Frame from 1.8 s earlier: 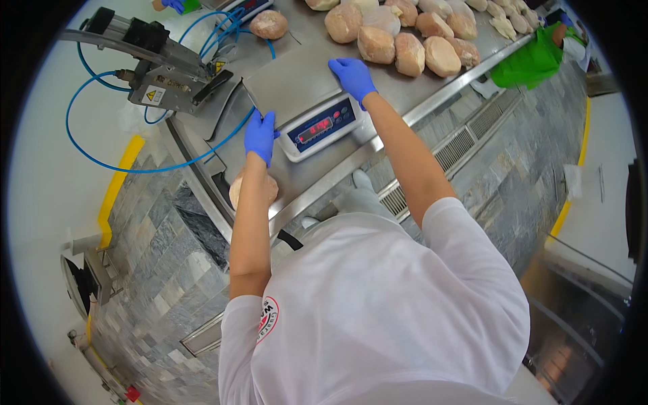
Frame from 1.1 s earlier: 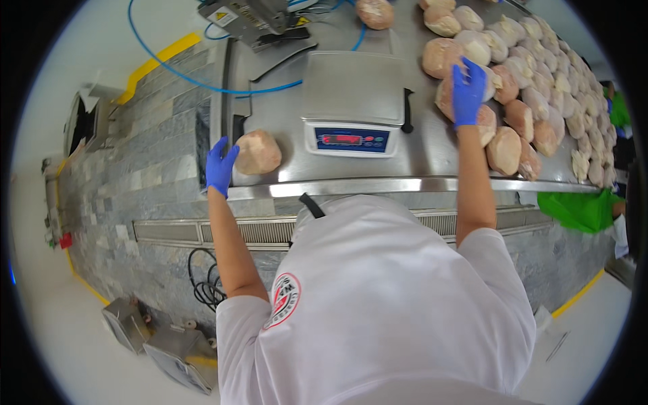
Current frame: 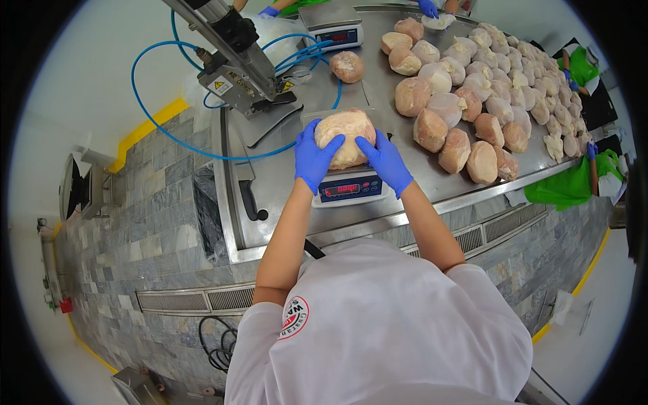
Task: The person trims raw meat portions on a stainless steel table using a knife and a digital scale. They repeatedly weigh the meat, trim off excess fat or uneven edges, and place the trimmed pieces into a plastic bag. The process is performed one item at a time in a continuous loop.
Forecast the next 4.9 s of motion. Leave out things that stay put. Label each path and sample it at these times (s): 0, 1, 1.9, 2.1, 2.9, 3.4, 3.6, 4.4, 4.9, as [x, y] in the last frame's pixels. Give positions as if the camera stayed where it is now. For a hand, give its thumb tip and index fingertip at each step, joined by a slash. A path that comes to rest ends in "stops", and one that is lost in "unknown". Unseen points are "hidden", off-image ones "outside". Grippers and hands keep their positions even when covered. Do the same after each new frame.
pale yellowish meat portion: [344, 138] [339, 139] [199, 230] [202, 214] [202, 214] hidden hidden hidden hidden
pink raw meat portion: [429, 130] [429, 130] [429, 130] [429, 130] [429, 130] [427, 130] [417, 137] [411, 150] [375, 141]
left hand: [340, 136]/[316, 120] [311, 144]/[309, 139] [221, 243]/[229, 239] [242, 252]/[247, 267] [235, 249]/[242, 253] [213, 190]/[206, 184] [396, 173]/[396, 162] [423, 170]/[401, 155] [378, 150]/[360, 138]
right hand: [356, 139]/[363, 131] [355, 126]/[359, 121] [238, 227]/[234, 198] [243, 230]/[238, 200] [239, 230]/[238, 199] [433, 119]/[442, 115] [410, 120]/[413, 122] [424, 144]/[418, 137] [376, 137]/[370, 113]

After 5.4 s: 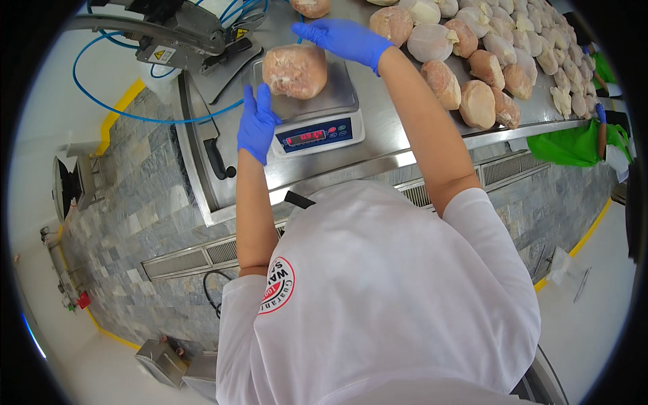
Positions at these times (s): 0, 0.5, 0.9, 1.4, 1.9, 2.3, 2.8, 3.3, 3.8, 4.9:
pink raw meat portion: [295, 71] [287, 68] [293, 73] [317, 73] [316, 69] [316, 69] [261, 80] [166, 173] hidden hidden
pink meat portion with a fat side: [441, 84] [441, 84] [441, 84] [441, 84] [441, 84] [441, 84] [441, 84] [441, 84] [434, 78] [308, 75]
left hand: [268, 89]/[251, 87] [252, 53]/[255, 46] [256, 63]/[269, 61] [285, 66]/[288, 65] [249, 56]/[250, 50] [249, 54]/[258, 43] [233, 87]/[241, 73] [177, 164]/[171, 160] [172, 110]/[168, 104] [267, 56]/[260, 50]
right hand: [294, 35]/[304, 39] [286, 40]/[295, 35] [330, 58]/[352, 59] [349, 53]/[363, 55] [384, 34]/[382, 41] [392, 23]/[385, 28] [259, 68]/[270, 58] [307, 62]/[308, 54] [422, 87]/[447, 71] [337, 41]/[342, 42]

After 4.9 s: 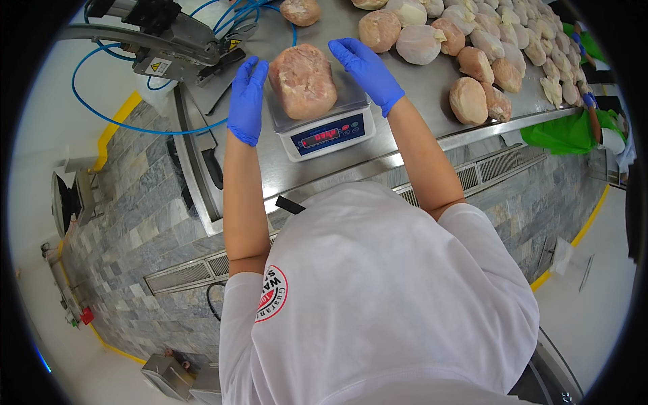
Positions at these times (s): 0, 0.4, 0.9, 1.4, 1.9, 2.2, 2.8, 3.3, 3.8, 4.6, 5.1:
pink meat portion with a fat side: [302, 81] [302, 81] [246, 93] [322, 85] [303, 84] [296, 83] [301, 85] [304, 76] [311, 84] [305, 79] [306, 83]
long knife with black handle: [205, 142] [205, 142] [205, 142] [205, 142] [210, 180] [186, 167] [363, 46] [309, 92] [302, 74] [314, 80] [312, 82]
left hand: [263, 64]/[255, 58] [276, 63]/[266, 58] [248, 91]/[232, 77] [238, 115]/[244, 118] [234, 203]/[232, 204] [253, 226]/[252, 204] [300, 86]/[263, 69] [301, 79]/[272, 53] [309, 97]/[281, 55] [294, 69]/[291, 48] [299, 79]/[300, 51]
right hand: [330, 47]/[335, 47] [337, 46]/[342, 45] [256, 84]/[267, 63] [325, 62]/[333, 57] [324, 56]/[329, 44] [282, 191]/[258, 159] [369, 73]/[365, 50] [340, 110]/[344, 69] [334, 93]/[335, 50] [351, 96]/[341, 54] [346, 88]/[334, 56]

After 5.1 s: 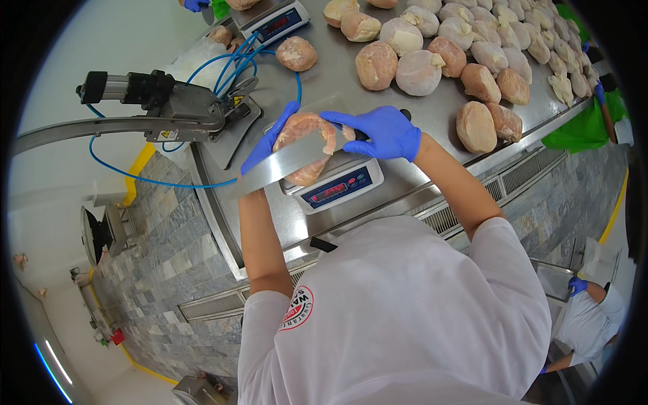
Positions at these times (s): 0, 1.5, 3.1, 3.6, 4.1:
pink meat portion with a fat side: [304, 148] [302, 139] [320, 162] [311, 152] [302, 147]
long knife with black handle: [307, 151] [339, 151] [280, 146] [380, 89] [332, 113]
left hand: [298, 143]/[296, 109] [298, 150]/[281, 116] [302, 140]/[294, 112] [265, 150]/[248, 137] [297, 154]/[260, 144]
right hand: [344, 147]/[327, 113] [378, 146]/[360, 106] [318, 138]/[294, 112] [383, 120]/[393, 93] [374, 125]/[369, 92]

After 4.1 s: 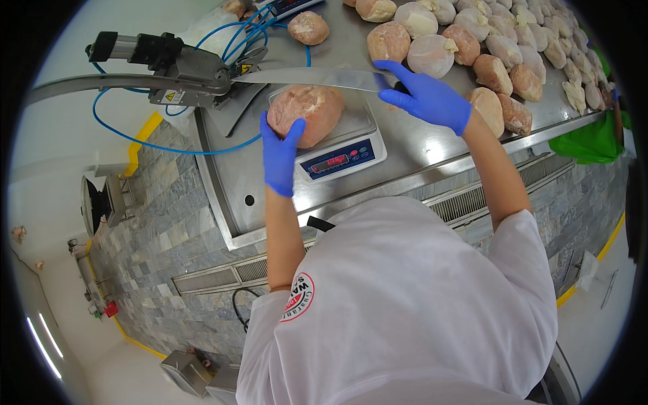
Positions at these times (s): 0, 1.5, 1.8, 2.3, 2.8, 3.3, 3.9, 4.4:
pink meat portion with a fat side: [306, 114] [321, 123] [323, 125] [321, 114] [325, 109] [318, 130] [306, 116] [303, 112]
long knife with black handle: [339, 79] [309, 113] [288, 99] [389, 67] [353, 69] [342, 58] [365, 47] [349, 76]
left hand: [301, 120]/[264, 110] [310, 111]/[301, 87] [313, 111]/[303, 86] [275, 85]/[247, 64] [327, 96]/[293, 79] [298, 105]/[301, 93] [282, 95]/[285, 87] [277, 84]/[260, 60]
right hand: [381, 96]/[379, 65] [351, 118]/[336, 83] [333, 107]/[324, 78] [391, 88]/[390, 66] [353, 103]/[351, 78] [341, 110]/[342, 65] [351, 87]/[351, 61] [394, 123]/[373, 88]

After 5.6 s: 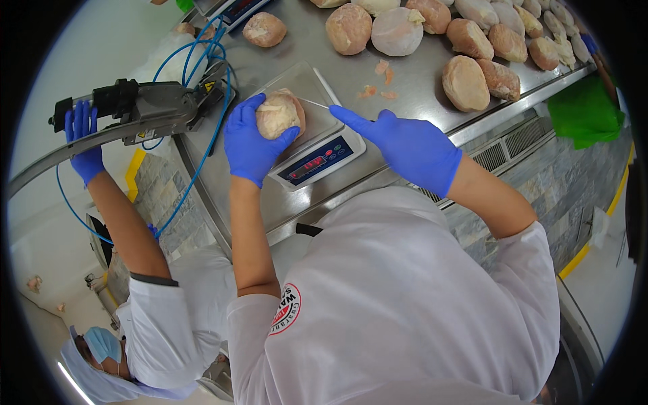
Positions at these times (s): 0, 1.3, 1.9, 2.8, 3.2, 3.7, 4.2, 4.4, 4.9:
pink meat portion with a fat side: [279, 115] [298, 101] [295, 108] [295, 101] [295, 103] [295, 105] [298, 104] [295, 105] [281, 104]
long knife with black handle: [316, 103] [306, 73] [306, 82] [294, 69] [303, 75] [292, 72] [300, 77] [313, 89] [318, 67]
left hand: [293, 129]/[262, 97] [310, 112]/[287, 84] [309, 116]/[290, 87] [306, 110]/[286, 84] [303, 112]/[288, 85] [304, 97]/[282, 86] [308, 96]/[286, 86] [306, 94]/[283, 86] [244, 87]/[229, 80]
right hand: [392, 143]/[340, 107] [366, 113]/[327, 76] [375, 134]/[336, 90] [350, 106]/[313, 74] [348, 113]/[317, 80] [358, 103]/[316, 75] [358, 115]/[321, 82] [366, 128]/[333, 92] [368, 108]/[339, 68]

